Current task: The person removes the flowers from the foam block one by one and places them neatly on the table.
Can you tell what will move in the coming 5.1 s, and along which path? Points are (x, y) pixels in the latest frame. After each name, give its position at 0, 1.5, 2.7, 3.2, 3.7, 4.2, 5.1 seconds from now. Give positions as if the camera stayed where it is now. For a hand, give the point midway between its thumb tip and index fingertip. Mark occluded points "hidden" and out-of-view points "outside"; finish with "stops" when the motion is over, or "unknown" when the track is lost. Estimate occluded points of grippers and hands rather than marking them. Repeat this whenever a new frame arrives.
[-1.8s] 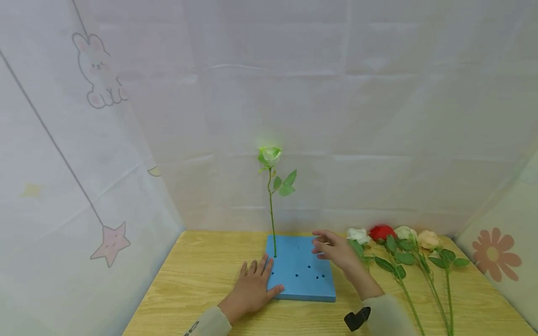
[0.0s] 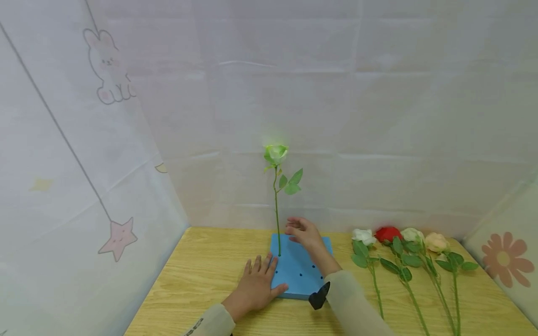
light green rose with long stem: (277, 196) (276, 198) (294, 198) (313, 211) (332, 221) (348, 236) (360, 259)
right hand: (280, 223) (265, 224) (282, 226) (302, 240) (321, 251) (338, 265) (352, 289)

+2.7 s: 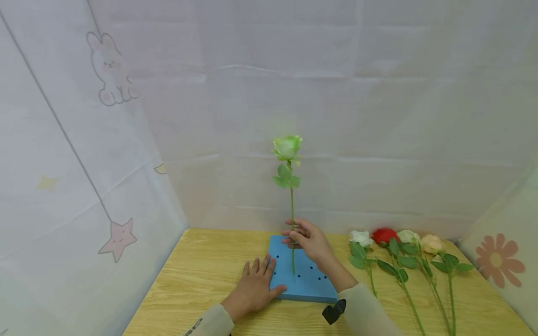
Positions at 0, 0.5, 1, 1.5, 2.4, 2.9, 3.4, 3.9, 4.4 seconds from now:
light green rose with long stem: (293, 200) (312, 212) (330, 222) (346, 238) (357, 260) (360, 268) (360, 278) (355, 282) (350, 283)
right hand: (280, 227) (300, 241) (319, 252) (335, 266) (350, 290) (352, 296) (352, 302) (350, 306) (346, 312)

